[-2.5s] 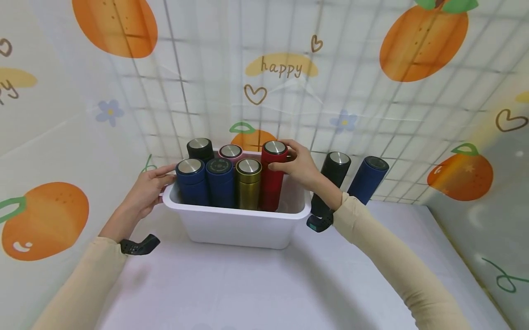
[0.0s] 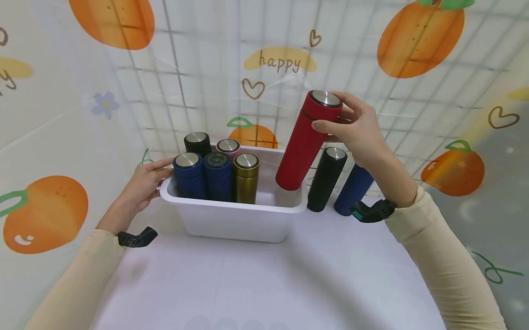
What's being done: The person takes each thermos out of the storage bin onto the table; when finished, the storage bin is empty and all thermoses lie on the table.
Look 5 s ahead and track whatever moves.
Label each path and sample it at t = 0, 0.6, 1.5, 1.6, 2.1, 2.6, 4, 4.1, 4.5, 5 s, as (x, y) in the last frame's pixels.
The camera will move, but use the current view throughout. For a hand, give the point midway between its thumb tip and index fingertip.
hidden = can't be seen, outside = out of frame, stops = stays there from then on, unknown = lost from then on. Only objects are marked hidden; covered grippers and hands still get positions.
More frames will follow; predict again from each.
red thermos: (307, 141) (325, 135) (345, 153) (347, 155) (359, 168) (373, 177) (396, 194) stops
right hand: (315, 108) (336, 102) (358, 122) (360, 125) (372, 139) (385, 151) (409, 171) stops

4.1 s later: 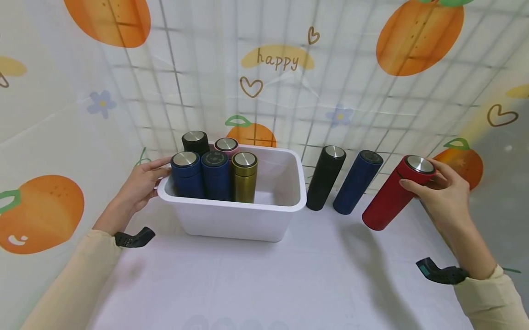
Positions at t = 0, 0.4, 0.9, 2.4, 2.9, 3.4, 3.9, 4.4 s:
red thermos: (396, 193) (401, 190) (400, 189) (387, 185) (385, 185) (378, 190) stops
right hand: (408, 169) (411, 168) (410, 166) (397, 165) (402, 176) (411, 171) (408, 151) (382, 137)

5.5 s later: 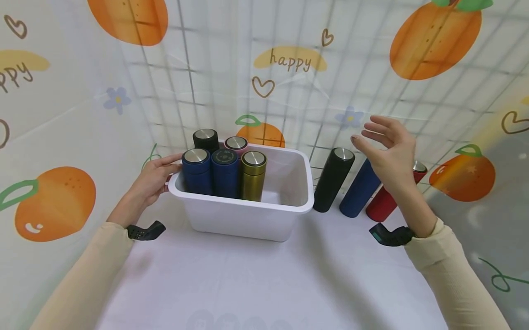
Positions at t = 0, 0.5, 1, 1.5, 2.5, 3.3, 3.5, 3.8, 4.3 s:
right hand: (359, 126) (340, 121) (324, 115) (298, 116) (263, 133) (251, 158) (249, 164) (246, 168) (247, 170)

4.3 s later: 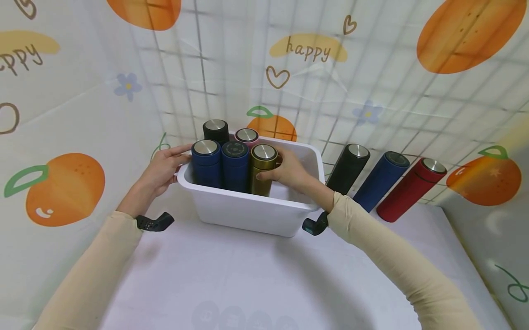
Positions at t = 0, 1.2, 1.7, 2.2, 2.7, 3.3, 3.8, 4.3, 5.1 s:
gold thermos: (263, 171) (274, 164) (287, 159) (308, 147) (337, 136) (377, 143) (406, 165) (435, 191) (453, 205)
right hand: (257, 164) (270, 151) (289, 140) (312, 127) (344, 114) (389, 118) (420, 142) (449, 172) (466, 185)

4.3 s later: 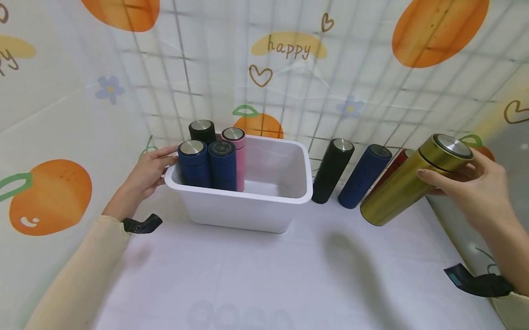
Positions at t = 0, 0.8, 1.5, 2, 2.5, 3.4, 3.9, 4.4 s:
gold thermos: (413, 181) hidden (464, 196) (464, 193) (453, 185) (432, 178) (429, 178) (423, 178)
right hand: (425, 161) (442, 173) (451, 181) (454, 182) (447, 179) (432, 173) stops

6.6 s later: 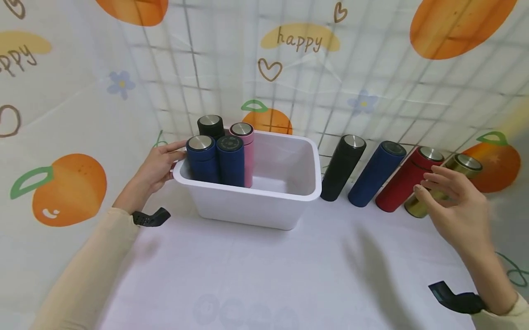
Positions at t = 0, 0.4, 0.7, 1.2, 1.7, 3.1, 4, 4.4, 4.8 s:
right hand: (421, 177) (394, 171) (375, 166) (342, 162) (317, 152) (269, 140) (251, 144) (240, 146) (235, 148)

